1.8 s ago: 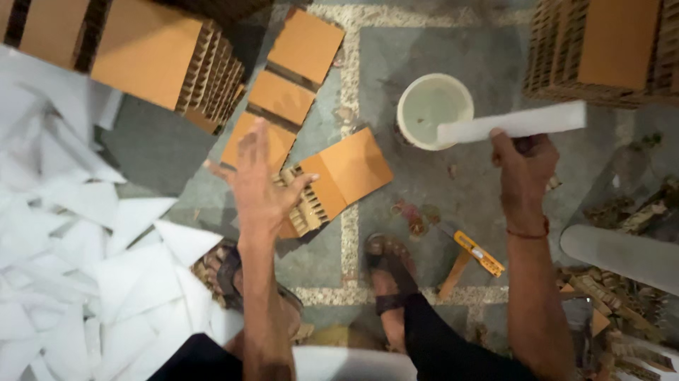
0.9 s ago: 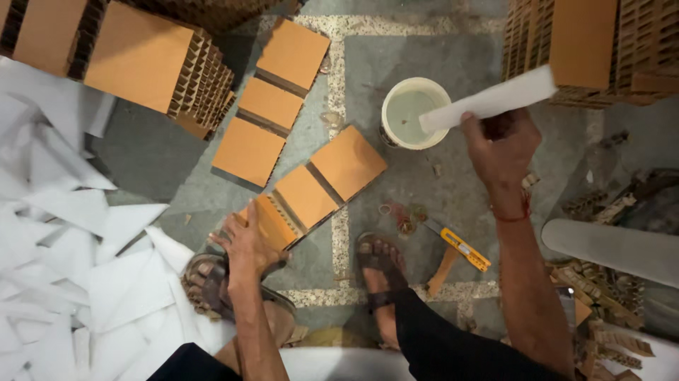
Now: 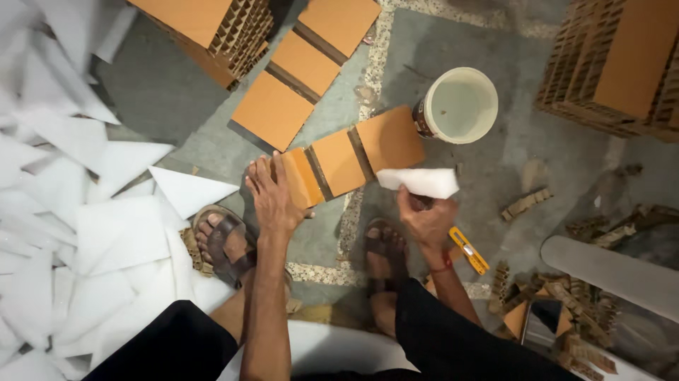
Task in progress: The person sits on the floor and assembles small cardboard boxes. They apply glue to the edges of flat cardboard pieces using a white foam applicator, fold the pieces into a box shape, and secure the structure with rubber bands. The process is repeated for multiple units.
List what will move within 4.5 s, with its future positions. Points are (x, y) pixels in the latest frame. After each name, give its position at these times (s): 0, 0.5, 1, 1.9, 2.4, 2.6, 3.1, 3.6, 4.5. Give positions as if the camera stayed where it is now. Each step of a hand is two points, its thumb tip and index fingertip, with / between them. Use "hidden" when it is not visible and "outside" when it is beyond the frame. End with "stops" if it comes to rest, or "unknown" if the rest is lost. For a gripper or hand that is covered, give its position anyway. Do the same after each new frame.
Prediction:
white foam glue applicator: (418, 181) (408, 179) (392, 152) (372, 105) (399, 156) (400, 142) (400, 164) (483, 113) (406, 173)
left hand: (316, 214)/(273, 154) (314, 216)/(274, 154) (305, 209)/(274, 156) (295, 200)/(273, 152) (295, 196)/(274, 152) (297, 199)/(275, 153) (295, 196)/(275, 152) (302, 194)/(275, 153) (303, 206)/(275, 154)
right hand: (402, 186)/(413, 179) (394, 184)/(396, 173) (380, 156)/(381, 142) (360, 119)/(365, 114) (381, 167)/(391, 155) (380, 157)/(386, 141) (388, 176)/(393, 162) (450, 160)/(462, 124) (396, 191)/(398, 170)

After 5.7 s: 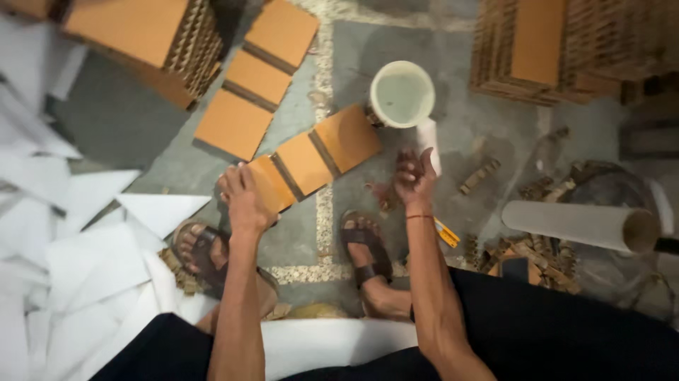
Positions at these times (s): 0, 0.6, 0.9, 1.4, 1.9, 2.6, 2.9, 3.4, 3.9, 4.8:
three-panel honeycomb cardboard piece: (304, 164) (302, 165) (301, 165) (297, 163) (298, 166) (295, 158) (291, 141) (309, 162) stops
left hand: (277, 214)/(241, 165) (275, 214)/(238, 165) (271, 209)/(238, 166) (277, 214)/(236, 165) (253, 191)/(221, 191) (275, 168)/(253, 166) (284, 158)/(261, 153) (299, 177)/(260, 144) (295, 172)/(263, 142) (301, 170)/(271, 142)
right hand: (432, 150)/(413, 151) (352, 157)/(384, 147) (339, 158)/(352, 137) (322, 165)/(334, 143) (321, 162)/(334, 138) (320, 161)/(332, 144) (315, 154)/(332, 131) (325, 179)/(350, 160) stops

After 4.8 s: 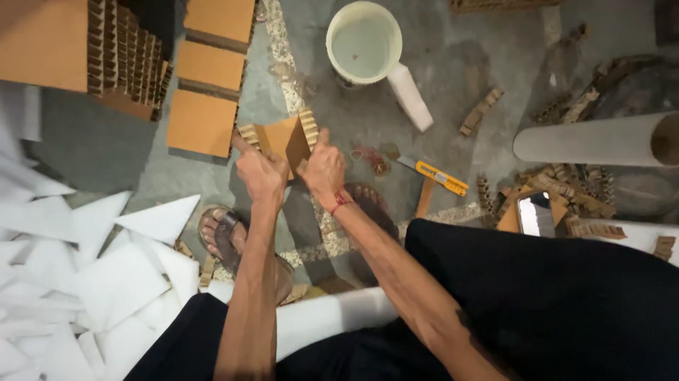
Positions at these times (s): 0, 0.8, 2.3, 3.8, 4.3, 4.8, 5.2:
three-panel honeycomb cardboard piece: (280, 143) (276, 145) (271, 144) (277, 162) (283, 159) (282, 157) (265, 150)
thin yellowish rubber band: hidden hidden hidden hidden hidden (358, 154) (264, 167)
left hand: (269, 156)/(231, 134) (263, 153)/(237, 147) (267, 133)/(228, 130) (299, 199)/(226, 159) (314, 190)/(235, 164) (313, 186)/(233, 161) (304, 189)/(231, 164)
right hand: (297, 156)/(322, 133) (298, 161)/(318, 134) (295, 156)/(311, 126) (361, 159)/(361, 154) (358, 157)/(360, 155) (362, 140)/(359, 144) (265, 155)/(268, 155)

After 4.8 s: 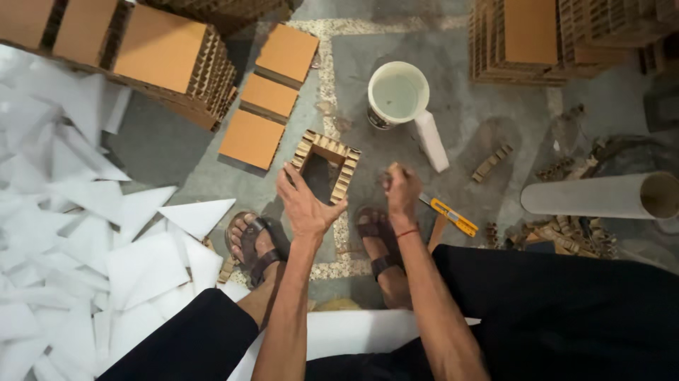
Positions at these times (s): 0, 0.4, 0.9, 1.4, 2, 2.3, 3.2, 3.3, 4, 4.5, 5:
three-panel honeycomb cardboard piece: (326, 163) (314, 155) (317, 155) (317, 155) (317, 155) (317, 155) (328, 155) (326, 155) (334, 155) (333, 160) (328, 168)
thin yellowish rubber band: (386, 178) (310, 170) (306, 168) (309, 174) (313, 182) (318, 172) (369, 151) (380, 158) (378, 172) (378, 169) (367, 171)
left hand: (345, 198)/(283, 164) (337, 198)/(281, 166) (306, 173)/(299, 171) (292, 180)/(275, 165) (292, 183)/(298, 170) (312, 180)/(307, 173) (345, 195)/(293, 153) (346, 185)/(283, 151) (309, 169)/(290, 175) (304, 181)/(327, 178) (302, 197)/(328, 187)
right hand: (390, 166)/(388, 170) (312, 159)/(315, 161) (308, 165)/(310, 163) (325, 157)/(327, 155) (334, 160)/(335, 155) (320, 165)/(325, 165) (365, 149)/(370, 138) (375, 159)/(383, 148) (367, 175)/(380, 163) (363, 172)/(384, 156) (347, 175)/(380, 158)

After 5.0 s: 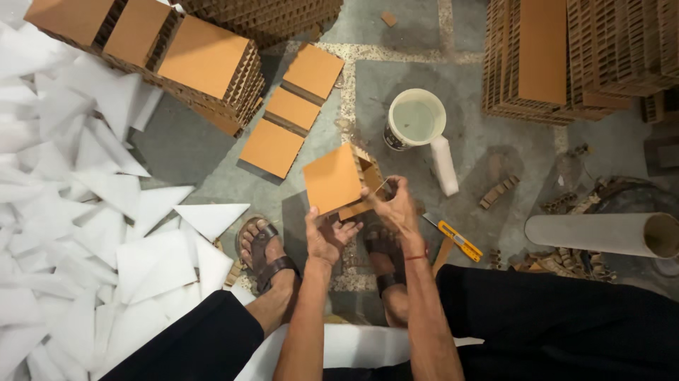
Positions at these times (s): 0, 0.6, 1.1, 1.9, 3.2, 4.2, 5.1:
three-panel honeycomb cardboard piece: (342, 182) (352, 189) (337, 196) (342, 210) (339, 209) (344, 220) (348, 223)
thin yellowish rubber band: (379, 188) (369, 195) hidden hidden (327, 224) (334, 258) (338, 263)
left hand: (313, 208)/(337, 201) (332, 214)/(315, 205) (302, 197)/(300, 205) (306, 215)/(303, 215) (287, 217)/(285, 174) (310, 256)/(308, 207) (317, 261)/(306, 209)
right hand: (361, 191)/(392, 178) (348, 194)/(383, 186) (352, 205)/(371, 202) (361, 218)/(371, 221) (363, 229)/(370, 173) (354, 264)/(385, 194) (357, 258)/(391, 214)

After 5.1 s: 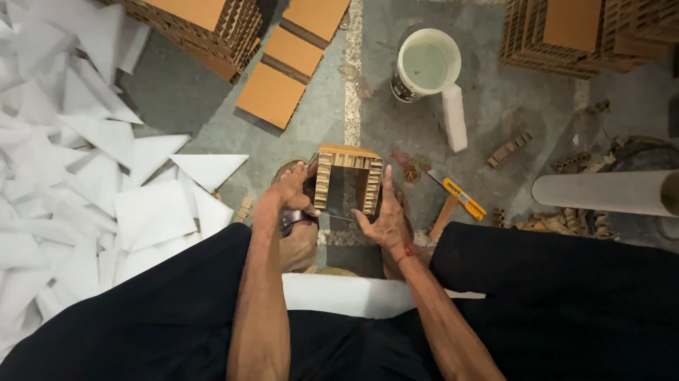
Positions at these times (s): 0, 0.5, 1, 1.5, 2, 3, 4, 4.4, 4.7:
three-panel honeycomb cardboard piece: (349, 177) (350, 173) (345, 167) (341, 170) (341, 169) (339, 146) (331, 157) stops
thin yellowish rubber band: (338, 217) (340, 208) (335, 200) (333, 205) (334, 203) (343, 176) (330, 157) stops
left hand: (317, 216)/(306, 165) (316, 211)/(313, 171) (301, 194)/(302, 175) (298, 199)/(303, 181) (298, 199)/(301, 188) (321, 170)/(302, 140) (315, 162)/(302, 168) stops
right hand: (357, 211)/(393, 165) (359, 216)/(393, 167) (355, 197)/(386, 158) (353, 201)/(376, 159) (354, 199)/(370, 161) (347, 179)/(358, 162) (340, 171)/(366, 154) (341, 170)/(359, 156) (344, 168)/(356, 171)

